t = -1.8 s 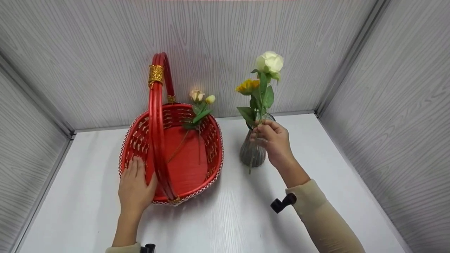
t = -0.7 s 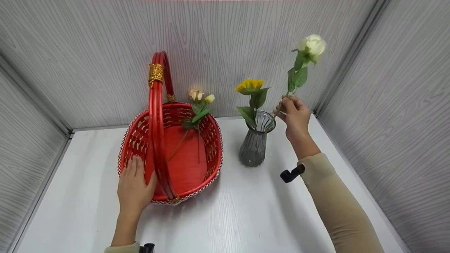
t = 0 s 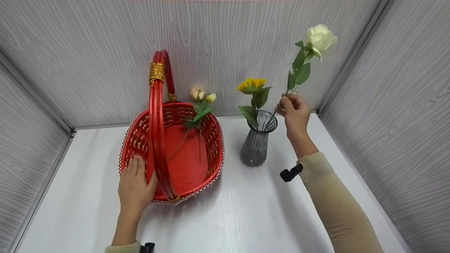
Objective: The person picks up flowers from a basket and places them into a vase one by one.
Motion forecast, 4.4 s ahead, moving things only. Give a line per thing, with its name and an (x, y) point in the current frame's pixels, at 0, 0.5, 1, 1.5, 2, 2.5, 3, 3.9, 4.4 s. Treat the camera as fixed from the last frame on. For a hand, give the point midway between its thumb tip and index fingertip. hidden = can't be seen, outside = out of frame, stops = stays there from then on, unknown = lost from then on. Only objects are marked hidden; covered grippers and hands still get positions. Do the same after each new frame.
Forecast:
white rose: (301, 68) (281, 79) (277, 84) (280, 90) (270, 106) stops
right hand: (278, 94) (270, 103) (267, 108) (269, 113) (268, 114) (254, 116) (224, 125) (192, 128) (187, 128)

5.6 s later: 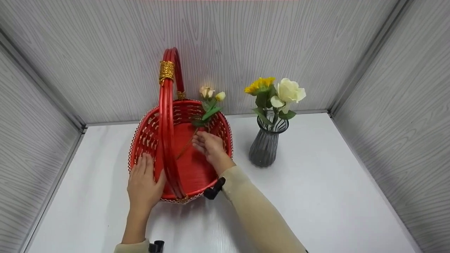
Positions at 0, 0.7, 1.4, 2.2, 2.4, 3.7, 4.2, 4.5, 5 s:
pale yellow tulip: (207, 116) (207, 116) (205, 116) (204, 118) (205, 118) (217, 123) (223, 118) (236, 117) (256, 113)
right hand: (196, 130) (195, 128) (193, 130) (196, 128) (195, 129) (209, 137) (215, 138) (224, 135) (240, 134)

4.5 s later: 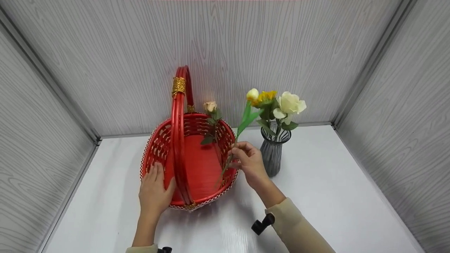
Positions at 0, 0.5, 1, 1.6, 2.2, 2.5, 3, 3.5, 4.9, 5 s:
pale yellow tulip: (241, 127) (259, 123) (292, 119) (328, 108) (341, 103) (330, 106) (318, 112) (310, 113) (288, 128) (288, 128)
right hand: (229, 145) (245, 144) (272, 136) (302, 120) (311, 113) (305, 116) (296, 120) (291, 122) (280, 133) (278, 134)

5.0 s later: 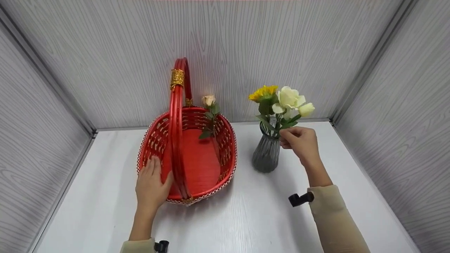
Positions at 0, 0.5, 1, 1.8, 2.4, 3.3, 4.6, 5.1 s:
peach rose: (212, 117) (212, 117) (212, 117) (212, 117) (212, 117) (205, 116) (217, 112) (233, 115)
right hand: (278, 129) (245, 139) (224, 136) (214, 128) (210, 130) (209, 133) (212, 131) (224, 133)

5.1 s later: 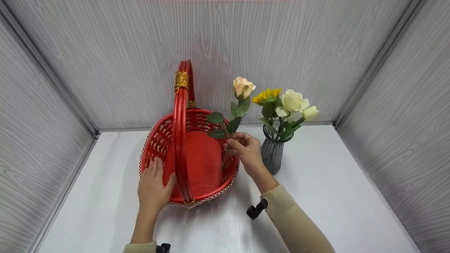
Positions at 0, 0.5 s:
peach rose: (237, 117) (254, 120)
right hand: (227, 135) (242, 139)

